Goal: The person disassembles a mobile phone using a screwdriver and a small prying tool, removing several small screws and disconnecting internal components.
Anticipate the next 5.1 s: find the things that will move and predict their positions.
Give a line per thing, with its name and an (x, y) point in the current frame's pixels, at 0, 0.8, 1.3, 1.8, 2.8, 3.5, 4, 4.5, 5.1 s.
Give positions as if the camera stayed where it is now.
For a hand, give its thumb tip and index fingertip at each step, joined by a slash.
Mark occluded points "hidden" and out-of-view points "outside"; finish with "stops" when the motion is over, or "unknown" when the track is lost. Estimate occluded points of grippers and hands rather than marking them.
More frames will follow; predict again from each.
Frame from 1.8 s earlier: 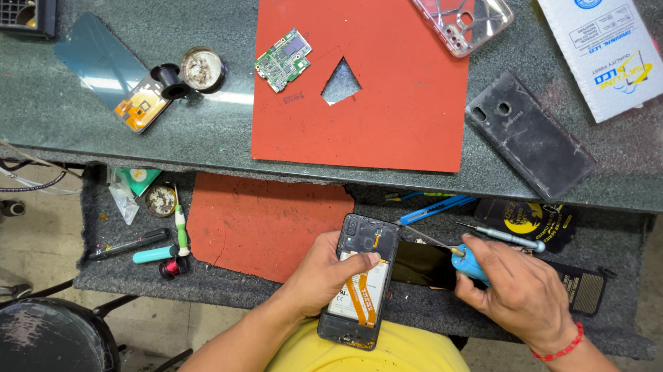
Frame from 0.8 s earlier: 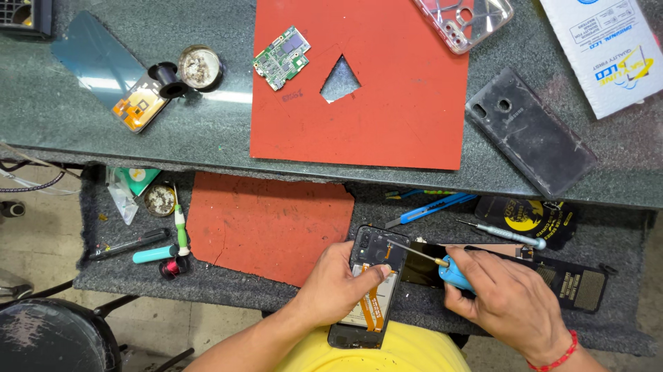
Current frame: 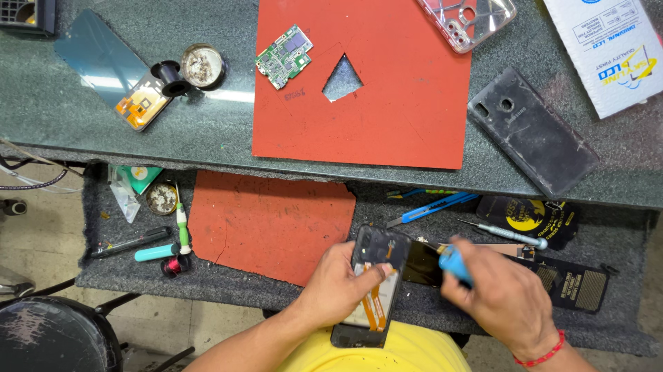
opened black smartphone with exposed battery: (371, 287) (367, 288) (367, 292) (370, 282) (369, 290) (353, 241) (354, 226) (341, 209) (334, 205)
blue-handled screwdriver tool: (456, 263) (446, 271) (465, 285) (446, 272) (445, 268) (459, 294) (457, 302) (433, 311) (428, 312)
black phone display panel with flex cable: (438, 266) (443, 262) (473, 233) (468, 240) stops
left hand: (388, 272)/(387, 273) (383, 270)/(384, 270) (383, 269)/(382, 271) (385, 260)/(385, 261) (385, 277)/(384, 278) (357, 213)/(363, 211) (359, 196)/(363, 194) (338, 184)/(342, 179) (330, 183)/(333, 180)
right hand: (449, 268)/(459, 233) (440, 281)/(444, 244) (454, 287)/(461, 251) (436, 282)/(442, 243) (434, 271)/(438, 244) (450, 305)/(452, 267) (460, 311)/(457, 278) (430, 321)/(429, 282) (419, 319)/(424, 283)

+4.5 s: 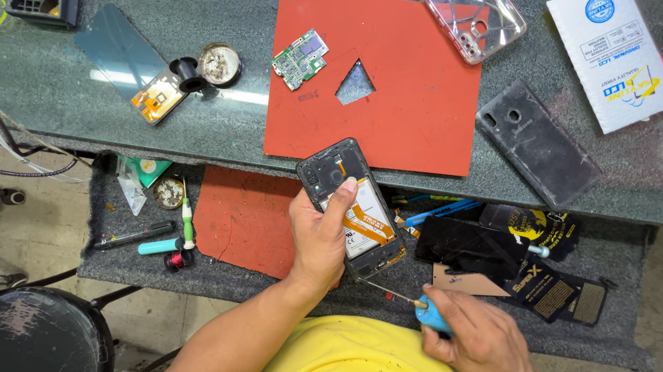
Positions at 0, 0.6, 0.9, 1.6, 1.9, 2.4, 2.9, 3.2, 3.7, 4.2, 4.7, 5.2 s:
opened black smartphone with exposed battery: (351, 209) (344, 205) (343, 208) (343, 208) (343, 205) (344, 212) (348, 225) (349, 229) (358, 248) (353, 243) stops
blue-handled screwdriver tool: (434, 314) (428, 316) (435, 310) (423, 320) (429, 310) (435, 310) (441, 308) (444, 298) (448, 292) (443, 311) (448, 296) (444, 304)
left hand: (350, 185)/(353, 180) (342, 183)/(345, 181) (342, 184)/(344, 181) (337, 184)/(342, 181) (341, 186)/(344, 183) (342, 190)/(344, 186) (350, 196)/(354, 191) (354, 202)/(359, 196) (366, 220)/(372, 214) (363, 217)/(369, 212) (360, 214)/(365, 209) (359, 217)/(364, 211)
right hand: (430, 324)/(431, 286) (419, 323)/(425, 287) (422, 317)/(433, 283) (416, 328)/(421, 290) (421, 316)/(432, 283) (424, 317)/(433, 282) (432, 318)/(437, 281) (431, 307)/(437, 270) (439, 298)/(441, 266) (443, 313)/(437, 282) (440, 305)/(441, 267) (439, 311)/(440, 278)

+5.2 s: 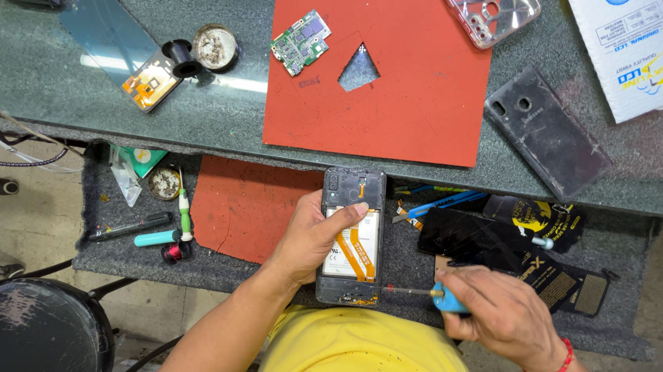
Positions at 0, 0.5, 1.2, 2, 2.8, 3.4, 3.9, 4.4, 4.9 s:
opened black smartphone with exposed battery: (351, 237) (352, 236) (356, 236) (370, 227) (370, 222) (365, 235) (366, 242) stops
blue-handled screwdriver tool: (449, 297) (454, 294) (451, 294) (481, 217) (478, 212) (476, 234) stops
left hand: (362, 209)/(367, 202) (363, 209)/(368, 203) (368, 209)/(372, 204) (383, 204)/(386, 203) (384, 200)/(386, 198) (381, 211)/(386, 206) (381, 214)/(387, 207) stops
right hand: (443, 304)/(444, 271) (447, 301)/(449, 266) (444, 301)/(446, 267) (466, 227)/(479, 186) (464, 223)/(477, 180) (463, 243)/(474, 202) (466, 242)/(477, 204) stops

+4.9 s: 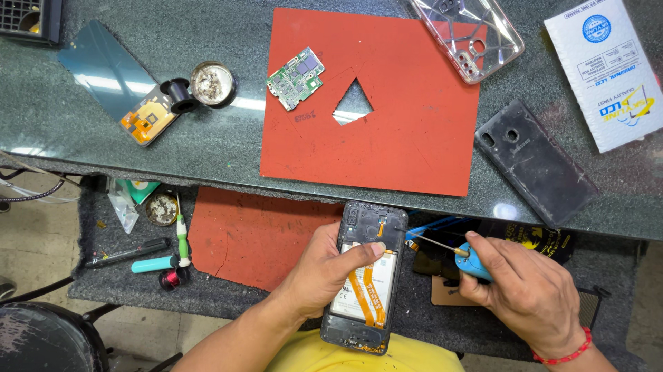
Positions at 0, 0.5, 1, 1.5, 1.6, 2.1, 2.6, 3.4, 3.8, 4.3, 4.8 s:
opened black smartphone with exposed battery: (364, 277) (364, 277) (362, 276) (362, 276) (362, 276) (364, 281) (368, 279) (372, 291) (373, 296) (385, 292) (389, 289)
blue-handled screwdriver tool: (472, 261) (471, 259) (468, 256) (469, 253) (468, 253) (471, 257) (452, 270) (457, 279) (456, 286) (460, 265) (449, 258)
left hand: (377, 249)/(385, 241) (378, 248)/(384, 240) (377, 246)/(382, 239) (376, 246)/(380, 239) (375, 246)/(380, 239) (380, 253)/(385, 247) (383, 257)/(383, 255) (389, 273)/(388, 276) (390, 271)/(391, 282) (398, 279)/(396, 271) (401, 283)/(399, 271)
right hand: (461, 268)/(471, 232) (460, 266)/(470, 231) (455, 264)/(467, 227) (453, 260)/(468, 224) (454, 260)/(468, 224) (459, 266)/(470, 228) (441, 277)/(450, 242) (438, 286)/(454, 249) (434, 295)/(453, 255) (432, 276)/(451, 233) (418, 269)/(434, 229)

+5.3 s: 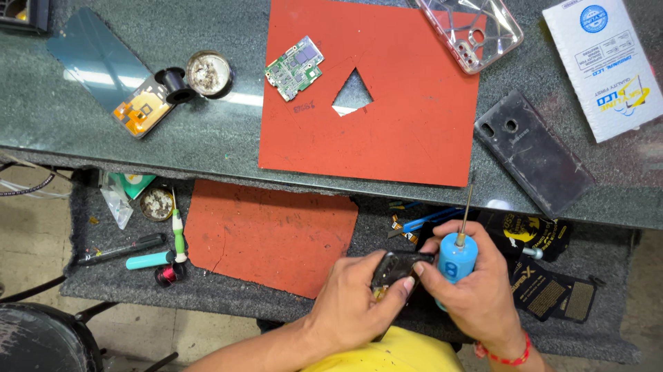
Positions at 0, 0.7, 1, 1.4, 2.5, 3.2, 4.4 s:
opened black smartphone with exposed battery: (392, 287) (379, 293) (383, 293) (382, 295) (356, 147) (369, 126) (366, 132)
blue-handled screwdriver tool: (457, 259) (435, 296) (434, 296) (453, 291) (508, 212) (510, 192) (499, 197)
left hand: (407, 283)/(402, 274) (388, 266)/(388, 263) (389, 267)/(387, 265) (389, 268)/(387, 267) (400, 145)/(411, 109) (410, 178)/(421, 116) (408, 178)/(414, 122)
right hand: (421, 266)/(436, 231) (427, 307)/(432, 269) (425, 301)/(435, 267) (437, 296)/(450, 262) (491, 226)/(508, 184) (500, 206)/(513, 166) (485, 210)/(506, 171)

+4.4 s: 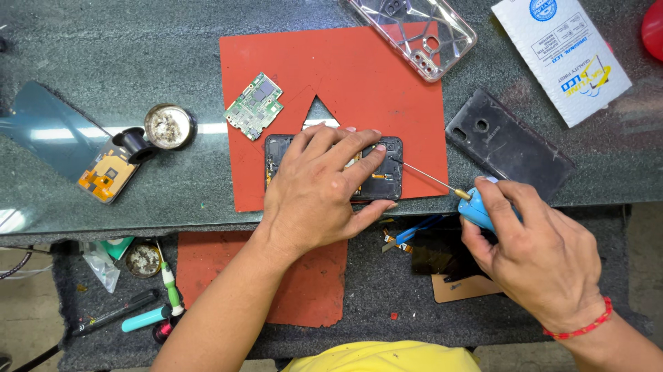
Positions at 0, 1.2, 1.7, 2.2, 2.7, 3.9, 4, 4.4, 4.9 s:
opened black smartphone with exposed battery: (334, 168) (337, 166) (337, 165) (338, 162) (338, 165) (354, 165) (355, 164) (362, 165) (361, 165)
blue-handled screwdriver tool: (479, 209) (485, 215) (484, 216) (479, 233) (478, 239) (462, 253) (458, 248) (460, 240) (447, 245)
left hand: (384, 206)/(380, 152) (387, 204)/(385, 148) (388, 203)/(384, 146) (388, 202)/(385, 146) (379, 204)/(384, 148) (396, 189)/(393, 135) (398, 183)/(389, 128) (392, 188)/(387, 128) (386, 190)/(383, 128)
right hand: (468, 223)/(480, 183) (473, 227)/(487, 186) (469, 233)/(483, 192) (468, 248)/(476, 205) (463, 254)/(475, 212) (446, 260)/(470, 218) (443, 257)/(466, 216) (447, 247)/(467, 214) (433, 252)/(455, 216)

